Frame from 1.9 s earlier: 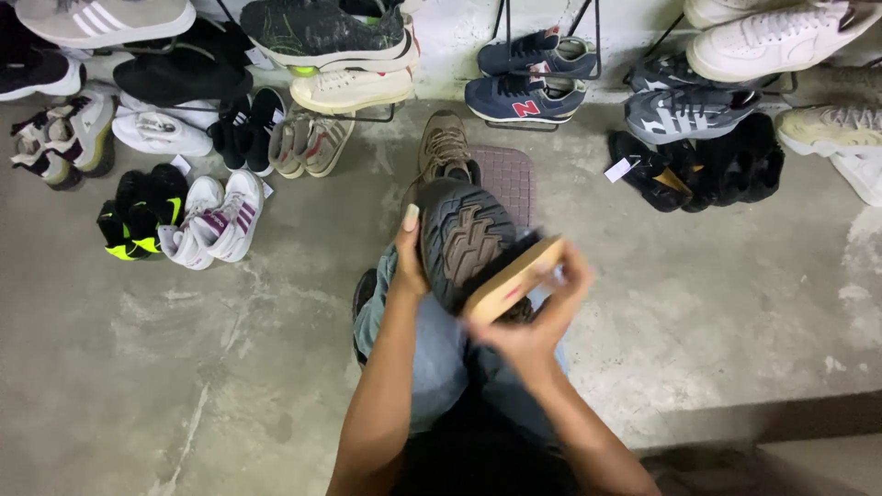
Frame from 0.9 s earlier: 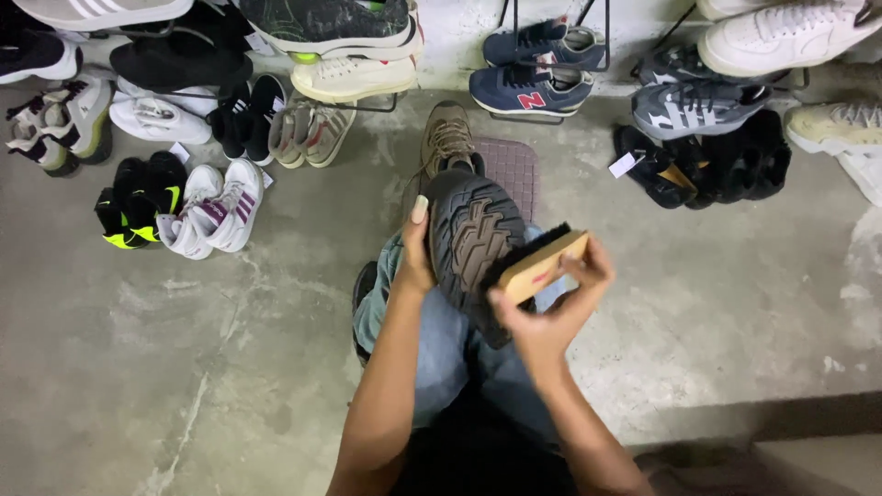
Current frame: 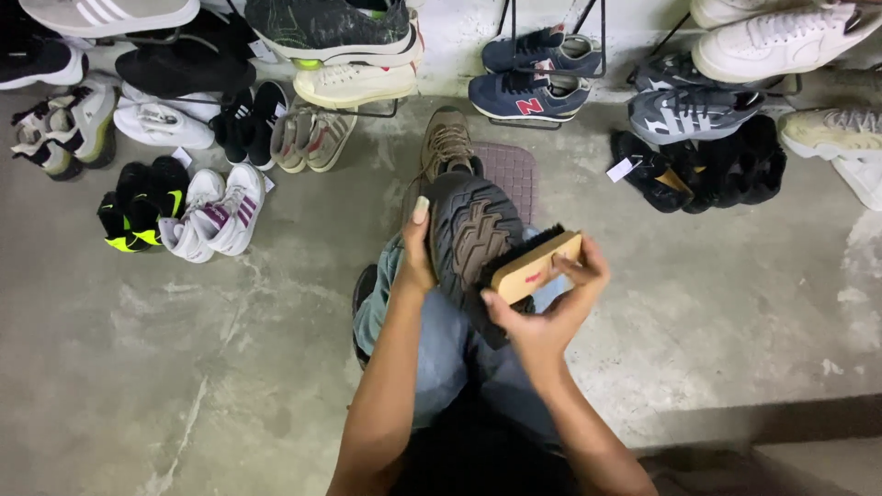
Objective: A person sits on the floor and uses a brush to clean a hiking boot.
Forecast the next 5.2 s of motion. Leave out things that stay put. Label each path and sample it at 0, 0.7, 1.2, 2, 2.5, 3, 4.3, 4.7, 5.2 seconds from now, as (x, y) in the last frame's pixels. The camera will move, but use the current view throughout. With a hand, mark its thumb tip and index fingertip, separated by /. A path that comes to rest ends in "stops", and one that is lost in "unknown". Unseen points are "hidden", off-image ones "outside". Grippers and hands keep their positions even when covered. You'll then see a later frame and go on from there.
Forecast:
wooden shoe brush: (533, 265) (495, 296) (543, 252) (468, 298) (531, 246) (485, 275) (537, 222) (488, 254) (527, 204)
left hand: (439, 189)/(447, 183) (432, 197)/(448, 190) (430, 196)/(453, 191) (423, 200)/(435, 192) (409, 195)/(438, 189) (409, 205)/(429, 195) (440, 224)/(444, 206) (452, 252)/(445, 214) (446, 226)/(440, 199)
right hand: (475, 299)/(554, 264) (450, 346)/(545, 252) (481, 285)/(581, 240) (422, 350)/(483, 294) (466, 281)/(553, 242) (427, 337)/(529, 237) (471, 259)/(563, 215) (429, 310)/(503, 254) (456, 247)/(548, 195)

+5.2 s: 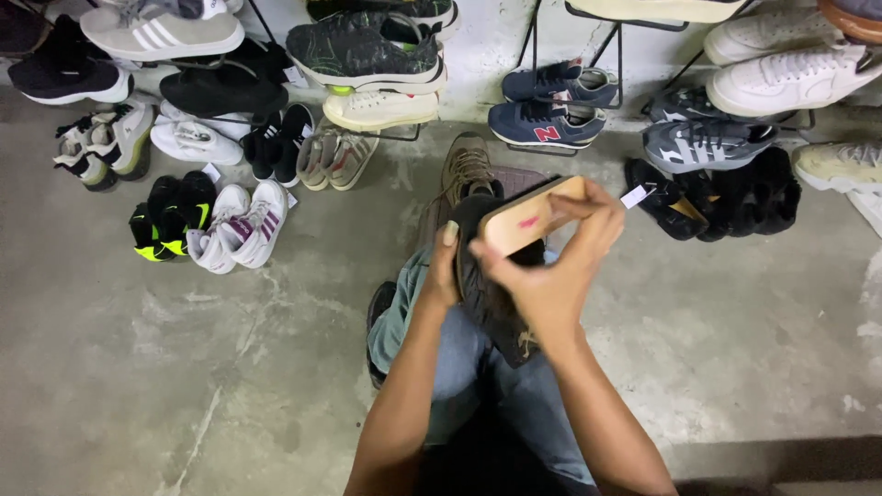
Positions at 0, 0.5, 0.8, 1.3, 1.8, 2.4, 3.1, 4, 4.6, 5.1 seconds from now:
brown hiking boot with dark treaded sole: (493, 278) (490, 285) (490, 284) (481, 262) (484, 272) (485, 269) (486, 268) (482, 271) (482, 270) (472, 270)
wooden shoe brush: (533, 215) (526, 207) (532, 210) (493, 263) (529, 248) (530, 256) (502, 299) (533, 279) (544, 270) (501, 308)
left hand: (455, 242)/(451, 216) (452, 232)/(455, 221) (447, 244)/(457, 231) (452, 247)/(463, 232) (452, 236)/(459, 225) (454, 232)/(461, 220) (446, 234)/(457, 217) (443, 228)/(461, 214) (439, 217)/(455, 205) (423, 223)/(445, 215)
right hand: (467, 253)/(552, 208) (464, 245)/(560, 179) (471, 243)/(576, 176) (438, 316)/(525, 236) (469, 283)/(578, 227) (470, 284)/(583, 237) (446, 355)/(524, 291) (474, 309)/(576, 274) (488, 304)/(585, 268) (444, 361)/(542, 292)

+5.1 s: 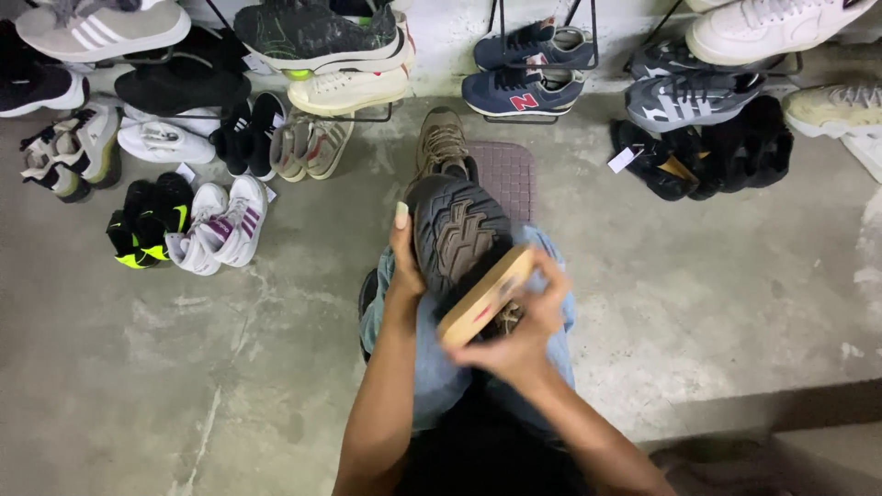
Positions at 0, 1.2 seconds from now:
right hand: (430, 353)/(529, 276) (436, 359)/(518, 301)

